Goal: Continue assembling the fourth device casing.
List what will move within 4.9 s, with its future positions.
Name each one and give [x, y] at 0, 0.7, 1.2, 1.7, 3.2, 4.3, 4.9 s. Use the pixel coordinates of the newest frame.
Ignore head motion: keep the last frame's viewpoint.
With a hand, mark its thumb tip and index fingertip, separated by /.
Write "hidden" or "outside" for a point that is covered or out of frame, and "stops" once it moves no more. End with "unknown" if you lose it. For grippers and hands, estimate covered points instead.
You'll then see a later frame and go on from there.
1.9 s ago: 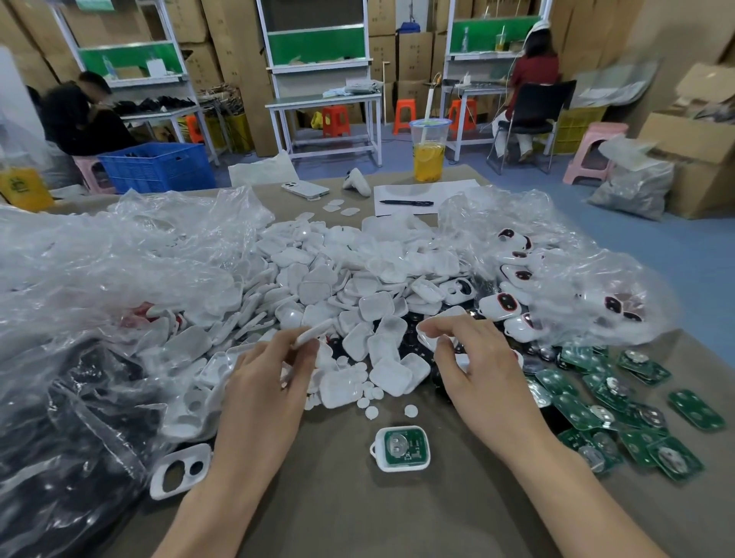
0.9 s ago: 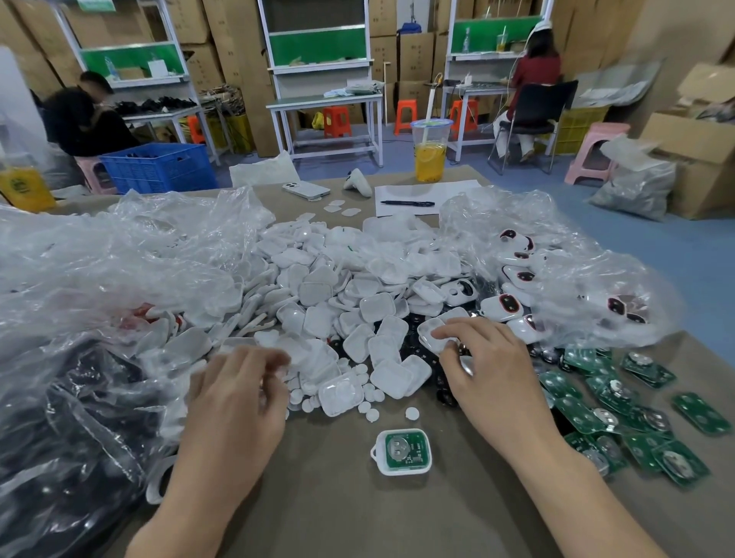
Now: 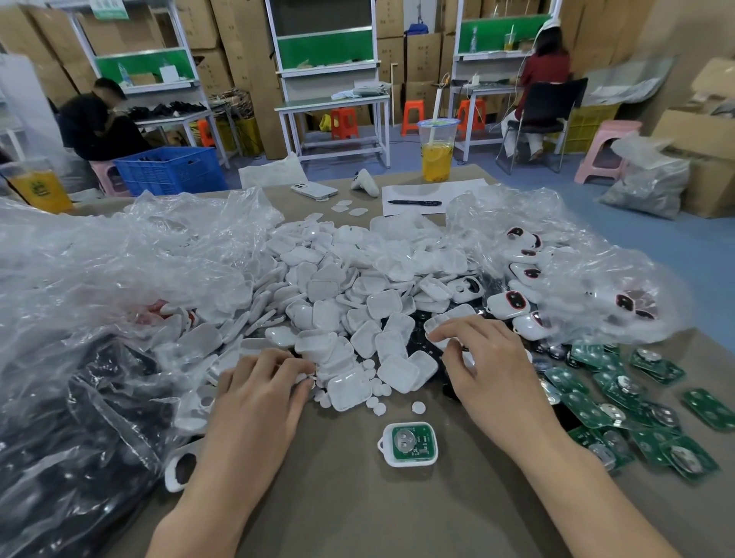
white back cover: hidden hidden hidden hidden hidden [349, 347] [393, 339]
left hand: [301, 387]/[304, 378] [298, 383]/[313, 373] [291, 369]/[304, 355] [283, 364]/[298, 351] [294, 363]/[295, 347] [338, 357]/[340, 331] [390, 342]/[384, 318]
right hand: [452, 346]/[431, 340] [441, 355]/[439, 337] [446, 346]/[440, 335] [449, 338]/[452, 332] [471, 329]/[475, 326] [426, 332]/[421, 307] [410, 338]/[406, 331]

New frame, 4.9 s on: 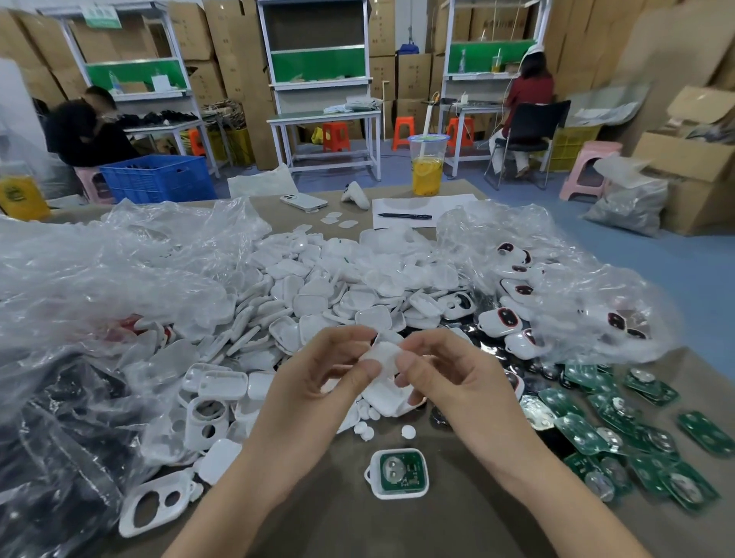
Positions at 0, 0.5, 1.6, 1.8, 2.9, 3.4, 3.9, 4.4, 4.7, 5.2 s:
white back cover: [382, 361] [378, 351] [373, 373] [352, 420] [383, 461] [402, 472] [361, 428] [344, 417] [360, 430] [363, 430]
left hand: [379, 364]/[373, 338] [385, 358]/[371, 364] [372, 401]/[376, 381] [350, 446]/[358, 422] [381, 490]/[390, 465] [401, 503]/[410, 474] [359, 451]/[369, 430] [344, 443]/[354, 419] [360, 455]/[369, 431] [365, 456]/[372, 429]
right hand: [400, 361]/[396, 353] [390, 362]/[381, 342] [416, 354]/[402, 358] [403, 454]/[397, 426] [408, 523]/[399, 414] [406, 507]/[394, 412] [408, 506]/[396, 427] [409, 505]/[397, 469] [408, 504]/[399, 456] [407, 502]/[390, 466]

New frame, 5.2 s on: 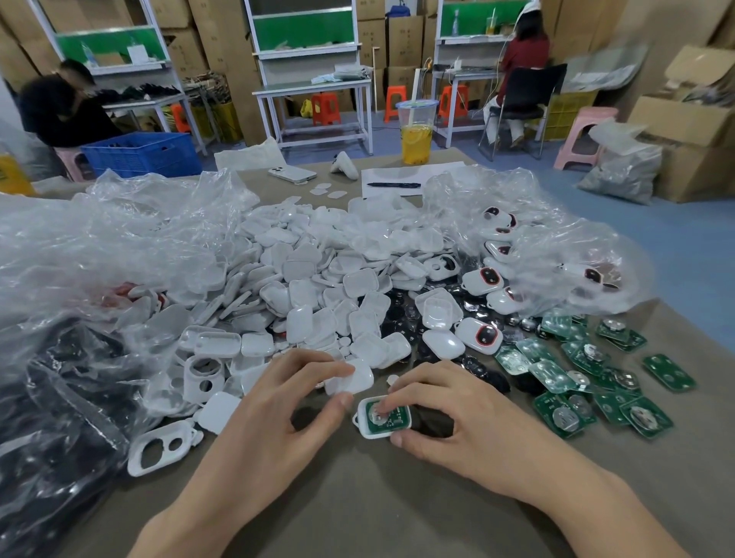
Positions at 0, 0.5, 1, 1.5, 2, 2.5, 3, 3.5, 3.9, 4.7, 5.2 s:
green circuit board: [387, 415] [386, 412] [396, 412] [393, 413] [389, 411] [388, 411] [403, 413] hidden hidden hidden hidden
white back cover: [348, 377] [329, 372] [332, 371] [335, 370] [338, 369] [348, 372] [382, 407] [389, 410] [391, 411] [382, 410] [384, 409]
left hand: [349, 399]/[356, 377] [352, 396]/[355, 381] [387, 414]/[399, 415] [378, 407]/[397, 401] [337, 395]/[337, 382] [346, 397]/[360, 381] [372, 428]/[383, 419] [377, 429]/[397, 424] [374, 434]/[391, 430] [389, 437]/[397, 431] [392, 442]/[397, 436]
right hand: [390, 439]/[374, 410] [396, 442]/[380, 360] [397, 435]/[382, 354] [397, 433]/[378, 357] [397, 436]/[383, 361] [396, 437]/[382, 357] [399, 435]/[381, 355] [395, 431]/[380, 358] [396, 436]/[388, 398] [393, 420]/[388, 407] [396, 418]/[377, 393]

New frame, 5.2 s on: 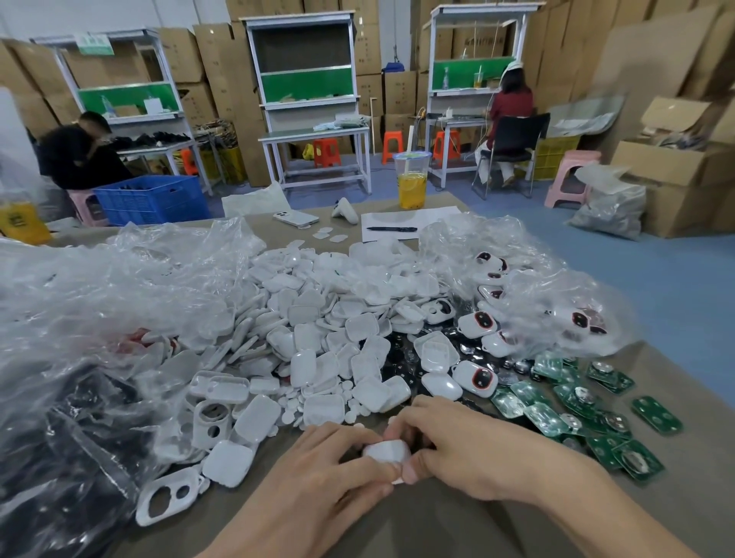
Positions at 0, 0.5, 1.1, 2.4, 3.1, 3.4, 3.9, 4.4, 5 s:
white casing shell with loop: [388, 463] [382, 418] [375, 368] [381, 367] [383, 366] [383, 364] [383, 367] stops
white back cover: [386, 456] [383, 415] [375, 364] [381, 364] [383, 363] [382, 361] [382, 365] stops
left hand: [394, 489]/[399, 483] [374, 425]/[379, 391] [376, 363]/[381, 360] [374, 375]/[381, 352] [378, 371]/[384, 346] [379, 371]/[386, 353] [370, 366]/[382, 344] [373, 372]/[364, 358] [370, 374]/[368, 371]
right hand: [397, 464]/[379, 439] [381, 441]/[387, 409] [379, 380]/[381, 379] [377, 385]/[393, 377] [383, 384]/[397, 377] [382, 380]/[389, 372] [381, 386]/[388, 383] [372, 384]/[374, 361] [381, 384]/[373, 364]

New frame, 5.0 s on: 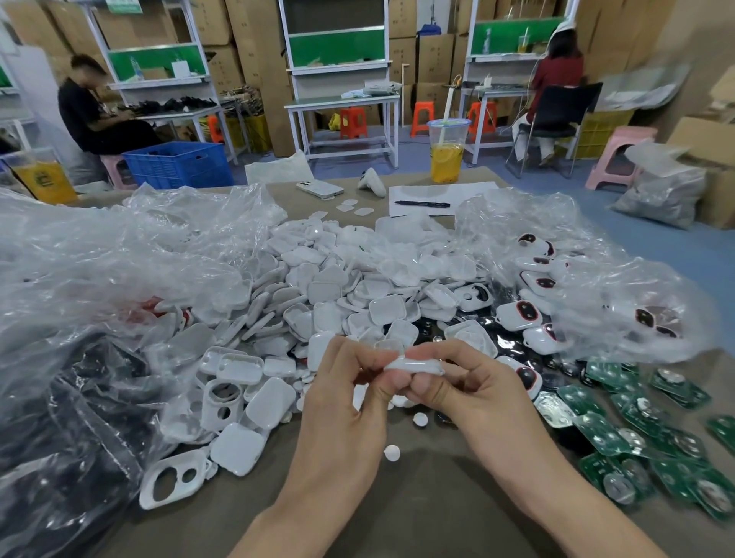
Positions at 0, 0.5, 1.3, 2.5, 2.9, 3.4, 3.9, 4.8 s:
white casing shell with loop: [416, 368] [423, 367] [419, 462] [430, 473] [425, 465] [411, 469] [409, 470] [419, 467]
white back cover: [413, 364] [422, 363] [415, 458] [430, 475] [420, 466] [349, 474] [357, 540] outside
left hand: [400, 369]/[398, 366] [407, 361]/[407, 361] [397, 448]/[401, 433] [430, 476]/[424, 427] [427, 480]/[432, 434] [368, 489]/[368, 472] [363, 526]/[375, 531] [314, 510]/[331, 455]
right hand: [414, 383]/[404, 358] [418, 372]/[405, 353] [396, 489]/[386, 421] [420, 492]/[426, 373] [420, 490]/[424, 374] [423, 493]/[409, 403] [422, 494]/[404, 422] [425, 497]/[413, 419]

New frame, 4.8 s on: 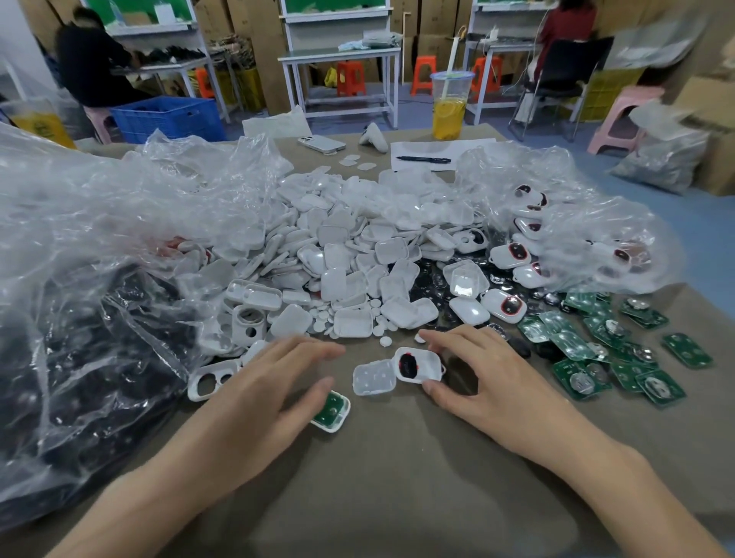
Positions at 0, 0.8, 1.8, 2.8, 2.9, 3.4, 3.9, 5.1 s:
green circuit board: [328, 410] [328, 410] [328, 410] [328, 410] [328, 410] [330, 399] [324, 359] [397, 328]
white back cover: [331, 413] [331, 413] [331, 413] [331, 413] [331, 413] [335, 409] [342, 394] [342, 394]
translucent plastic insert: [374, 377] [417, 352] [426, 366] [421, 361] stops
left hand: [336, 385]/[347, 352] [406, 339]/[416, 339] [417, 348]/[423, 342] [339, 356]/[352, 341] [323, 368]/[326, 357] [345, 400]/[356, 362] [313, 372]/[342, 342] [390, 346]/[396, 337]
right hand: [423, 385]/[414, 331] [426, 390]/[418, 320] [428, 391]/[427, 362] [420, 391]/[424, 380] [420, 392]/[414, 367] [429, 334]/[409, 322] [448, 315]/[428, 298] [438, 357]/[418, 305]

